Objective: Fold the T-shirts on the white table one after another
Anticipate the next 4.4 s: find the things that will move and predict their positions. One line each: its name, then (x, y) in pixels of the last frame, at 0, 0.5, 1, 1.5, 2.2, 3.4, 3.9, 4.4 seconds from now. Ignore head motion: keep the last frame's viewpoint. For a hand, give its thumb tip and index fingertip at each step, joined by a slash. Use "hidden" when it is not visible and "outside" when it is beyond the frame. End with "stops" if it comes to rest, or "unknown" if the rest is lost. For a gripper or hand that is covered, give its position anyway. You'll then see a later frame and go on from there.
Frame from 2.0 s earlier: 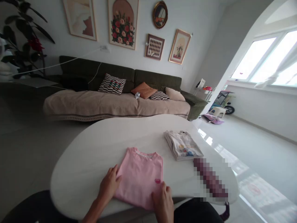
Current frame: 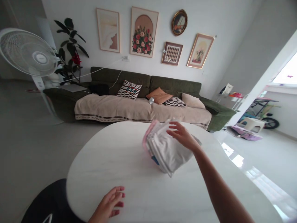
pink T-shirt: (148, 132) (138, 146) (120, 142) stops
pile of white T-shirts: (168, 147) (126, 153) (111, 145) (98, 147) stops
white T-shirt with pink print: hidden hidden (117, 147) (109, 136) (159, 163) (164, 183) (150, 171) (152, 153)
left hand: (122, 191)/(124, 190) (116, 162)/(115, 156) (103, 161)/(102, 159) (92, 145)/(94, 144) (126, 150)/(127, 143) (145, 164)/(149, 166) (135, 134)/(137, 133) (155, 191)/(160, 183)
right hand: (170, 131)/(172, 127) (134, 167)/(135, 160) (116, 160)/(117, 161) (132, 109)/(130, 115) (171, 186)/(173, 199) (197, 205)/(201, 222) (217, 162)/(213, 164) (198, 156)/(196, 160)

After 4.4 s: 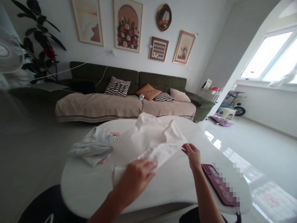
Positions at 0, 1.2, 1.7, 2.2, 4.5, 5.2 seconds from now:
white T-shirt with pink print: (148, 146) hidden (153, 164) (153, 164) (159, 163) (158, 163)
left hand: (154, 176)/(158, 170) (122, 179)/(125, 171) (128, 182)/(132, 183) (118, 170)/(120, 168) (130, 179)/(131, 184) (146, 171)/(147, 161)

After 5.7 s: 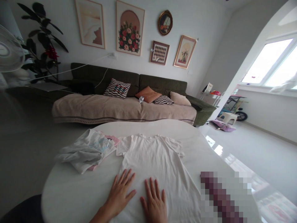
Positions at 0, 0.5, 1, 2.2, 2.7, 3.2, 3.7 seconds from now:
left hand: (135, 190)/(136, 174) (145, 161)/(145, 152) (145, 162)/(143, 151) (147, 162)/(140, 150) (144, 162)/(141, 150) (146, 163)/(143, 154) (118, 154)/(119, 155)
right hand: (142, 197)/(146, 182) (151, 166)/(149, 159) (173, 148)/(173, 144) (157, 141)/(160, 137) (140, 153)/(141, 148) outside/(114, 202) (123, 213)/(116, 212)

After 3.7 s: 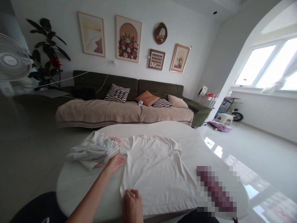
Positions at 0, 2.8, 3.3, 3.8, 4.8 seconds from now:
white T-shirt with pink print: (155, 172) (163, 169) (160, 162) (160, 161) (153, 164)
left hand: (122, 152)/(123, 153) (152, 152)/(150, 145) stops

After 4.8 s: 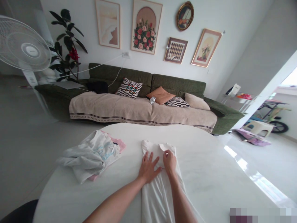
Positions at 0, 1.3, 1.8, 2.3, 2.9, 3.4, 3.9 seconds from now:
white T-shirt with pink print: (161, 183) hidden (163, 195) stops
left hand: (161, 169)/(159, 157) (162, 169)/(158, 159) (162, 169)/(158, 160) (162, 169)/(159, 158) outside outside outside

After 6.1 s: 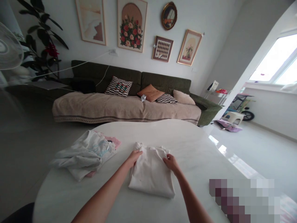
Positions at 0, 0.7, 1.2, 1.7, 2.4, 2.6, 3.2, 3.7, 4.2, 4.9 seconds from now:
white T-shirt with pink print: (152, 170) (152, 166) (152, 166) (152, 167) (151, 166) (151, 167) (151, 167) (151, 163) (151, 186) (149, 181)
left hand: (145, 149)/(146, 153) (142, 146)/(142, 147) (141, 145)/(140, 145) (140, 147)/(139, 147) (138, 151)/(137, 147) (136, 153)/(138, 148) (145, 154)/(143, 145) (141, 139)/(140, 139) (127, 197)/(135, 193) (139, 186)/(142, 179)
right hand: (163, 153)/(163, 155) (165, 149)/(166, 148) (165, 149)/(166, 149) (165, 150)/(166, 150) (166, 150)/(167, 147) (158, 154)/(156, 149) (164, 154)/(167, 149) (164, 144)/(164, 145) (183, 195)/(176, 187) (152, 205)/(149, 209)

